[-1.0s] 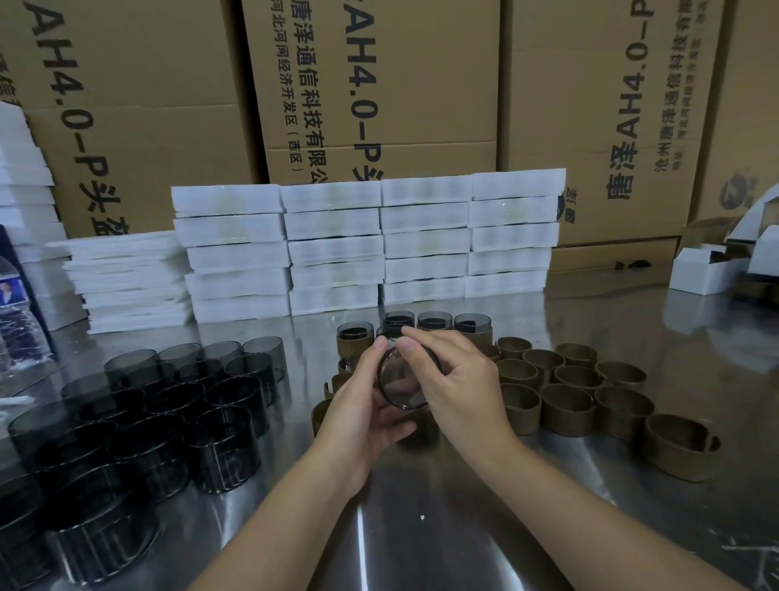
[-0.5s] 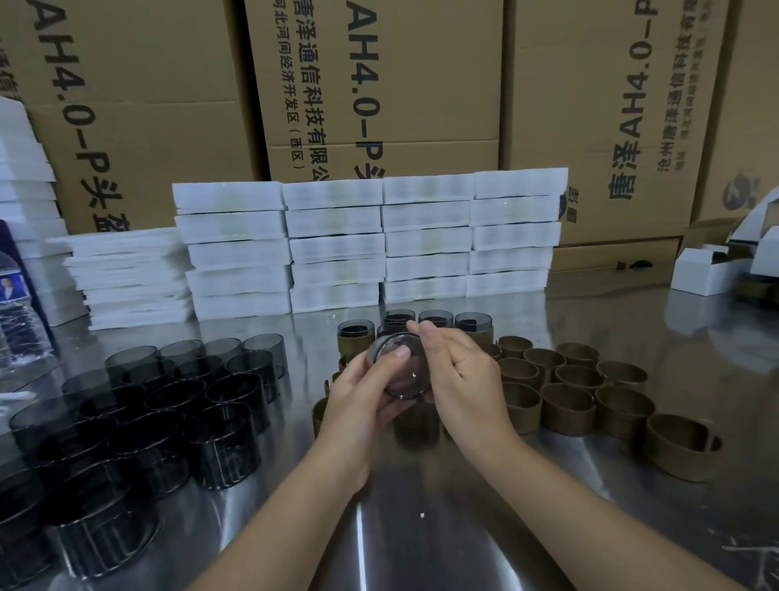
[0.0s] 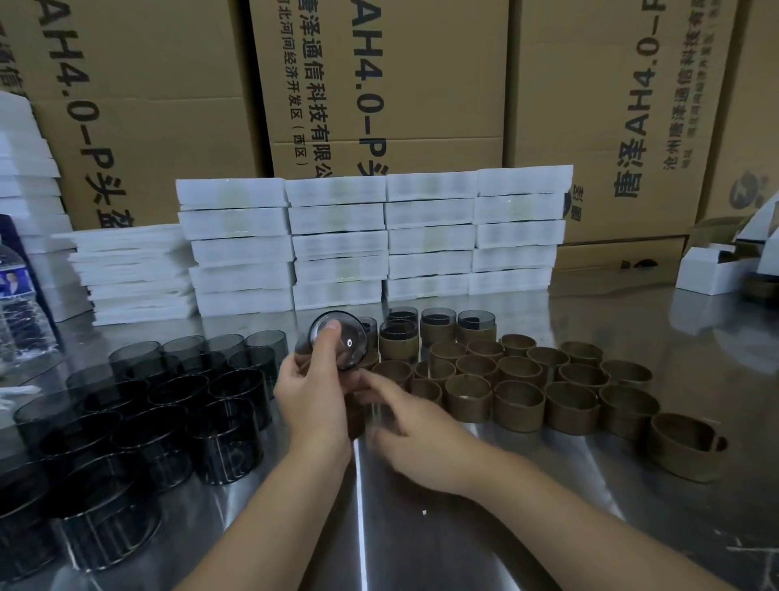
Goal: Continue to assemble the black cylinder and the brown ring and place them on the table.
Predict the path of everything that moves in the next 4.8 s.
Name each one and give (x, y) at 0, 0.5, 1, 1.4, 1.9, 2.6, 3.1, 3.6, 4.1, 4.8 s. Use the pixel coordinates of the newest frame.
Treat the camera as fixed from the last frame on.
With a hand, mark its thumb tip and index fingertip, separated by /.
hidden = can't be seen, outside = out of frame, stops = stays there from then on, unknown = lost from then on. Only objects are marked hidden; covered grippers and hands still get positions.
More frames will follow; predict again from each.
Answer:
smoky black transparent cylinder: (336, 341) (326, 340) (351, 348) (372, 359) (387, 352) (387, 348) (393, 354) (395, 355) (400, 355) (403, 350)
brown ring: hidden (376, 413) (408, 339) (398, 337) (400, 343) (392, 346) (394, 357) (394, 362) (399, 361) (402, 359)
left hand: (333, 323)/(334, 343) (318, 322)/(321, 344) (348, 332)/(364, 343) (368, 337)/(365, 330) (391, 331)/(381, 329) (384, 353)/(370, 324) (380, 338)/(391, 332) (374, 333)/(398, 332) (375, 331)/(405, 333) (372, 329)/(405, 329)
right hand: (369, 426)/(348, 367) (348, 446)/(386, 438) (393, 349)/(414, 361) (382, 361)/(395, 365) (377, 374)/(398, 309) (408, 343)/(408, 311) (415, 318)/(399, 335) (422, 319)/(384, 343) (428, 319)/(391, 337) (434, 319)/(392, 335)

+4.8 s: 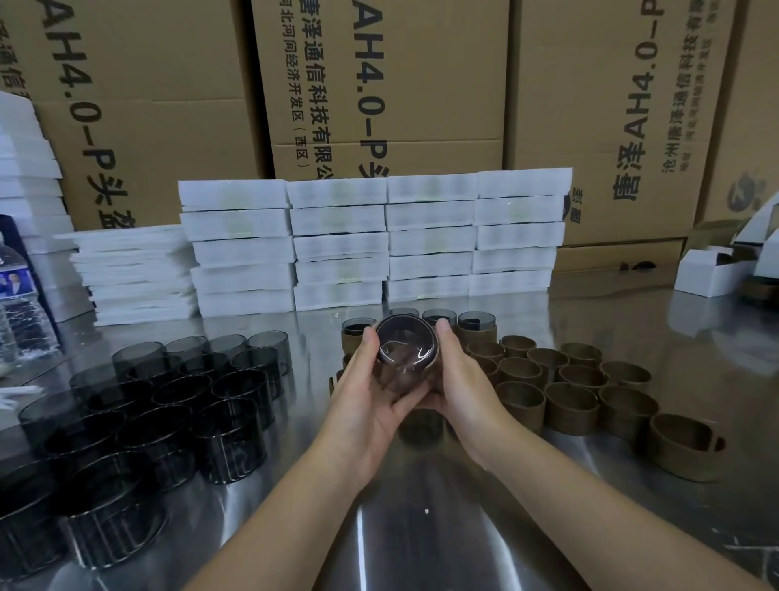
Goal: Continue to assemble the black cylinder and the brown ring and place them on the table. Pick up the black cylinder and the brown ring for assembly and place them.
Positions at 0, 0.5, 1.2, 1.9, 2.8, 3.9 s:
smoky black transparent cylinder: (405, 351) (410, 354) (397, 375) (404, 368) (402, 369) (344, 320)
brown ring: (404, 359) (408, 363) (400, 384) (405, 379) (405, 380) (336, 334)
left hand: (375, 330)/(407, 330) (384, 334)/(410, 331) (356, 337)/(400, 355) (375, 331)/(404, 353) (375, 337)/(405, 355) (428, 410)/(458, 397)
right hand: (436, 320)/(394, 336) (441, 318)/(404, 354) (417, 332)/(411, 382) (424, 325)/(406, 373) (422, 325)/(410, 372) (347, 338)/(346, 314)

